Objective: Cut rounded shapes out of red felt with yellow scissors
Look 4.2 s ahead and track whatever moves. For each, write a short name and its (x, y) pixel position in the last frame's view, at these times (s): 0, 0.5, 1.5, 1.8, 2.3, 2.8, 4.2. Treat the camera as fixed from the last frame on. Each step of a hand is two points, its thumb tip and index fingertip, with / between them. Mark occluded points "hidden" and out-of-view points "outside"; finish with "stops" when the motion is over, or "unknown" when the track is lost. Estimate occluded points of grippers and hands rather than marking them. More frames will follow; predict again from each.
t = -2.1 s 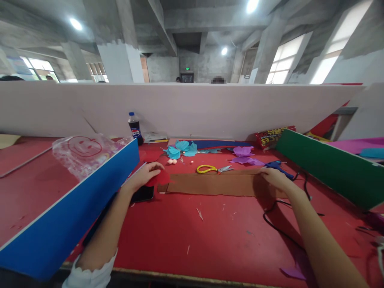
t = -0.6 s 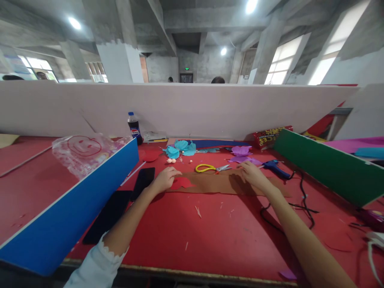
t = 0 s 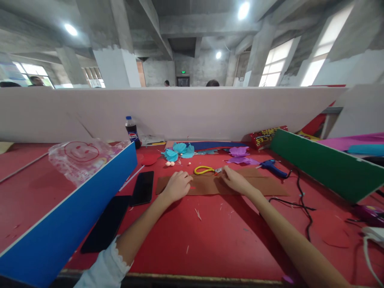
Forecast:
yellow-handled scissors: (208, 170) (215, 170) (172, 149) (162, 160) (159, 170) (158, 171) (160, 175)
left hand: (189, 183)/(193, 182) (217, 176)/(209, 172) (179, 147)/(177, 153) (170, 157)/(167, 163) (166, 165)/(164, 170) (166, 166)/(163, 173) (168, 170)/(166, 173)
right hand: (225, 176)/(223, 176) (230, 175)/(229, 175) (225, 175)/(225, 176) (192, 182)/(194, 177) (185, 182)/(187, 176) (185, 183)/(186, 180) (179, 194)/(181, 179)

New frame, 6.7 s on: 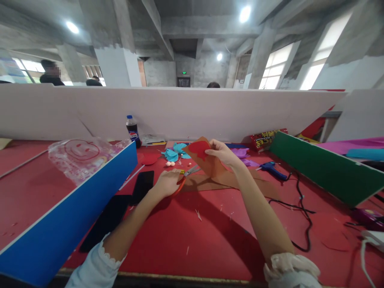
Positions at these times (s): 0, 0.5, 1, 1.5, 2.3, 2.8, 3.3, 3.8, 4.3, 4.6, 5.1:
rounded red felt piece: (199, 149) (198, 149) (198, 149) (195, 150) (194, 150) (190, 153) stops
left hand: (184, 180)/(183, 177) (182, 176)/(181, 172) (180, 176)/(179, 172) (182, 176)/(181, 168) (185, 175)/(183, 169) (185, 175)/(183, 168) (184, 177)/(185, 171) stops
right hand: (206, 151)/(210, 149) (205, 152)/(208, 150) (205, 151)/(208, 149) (202, 152)/(204, 150) (202, 153)/(204, 151) (198, 155)/(201, 154) (197, 157)/(200, 154) stops

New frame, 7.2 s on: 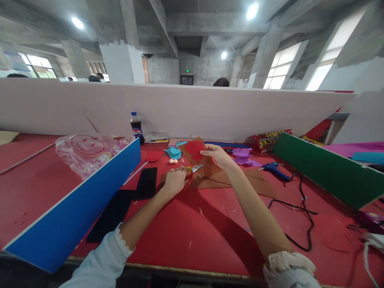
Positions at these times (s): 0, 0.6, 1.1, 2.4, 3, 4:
yellow-handled scissors: (191, 170) (191, 170) (191, 171) (191, 172) (192, 172) (177, 183)
rounded red felt piece: (194, 150) (193, 151) (191, 153) (190, 154) (190, 154) (187, 157)
brown felt strip: (214, 170) (214, 170) (213, 171) (213, 172) (213, 173) (208, 174)
left hand: (190, 177)/(186, 173) (190, 177)/(185, 172) (191, 177)/(186, 172) (192, 177)/(185, 173) (191, 177)/(186, 172) (176, 162)/(181, 166)
right hand: (201, 153)/(201, 151) (200, 155)/(201, 154) (199, 155)/(200, 154) (199, 156)/(200, 156) (199, 157)/(198, 154) (193, 160)/(194, 158)

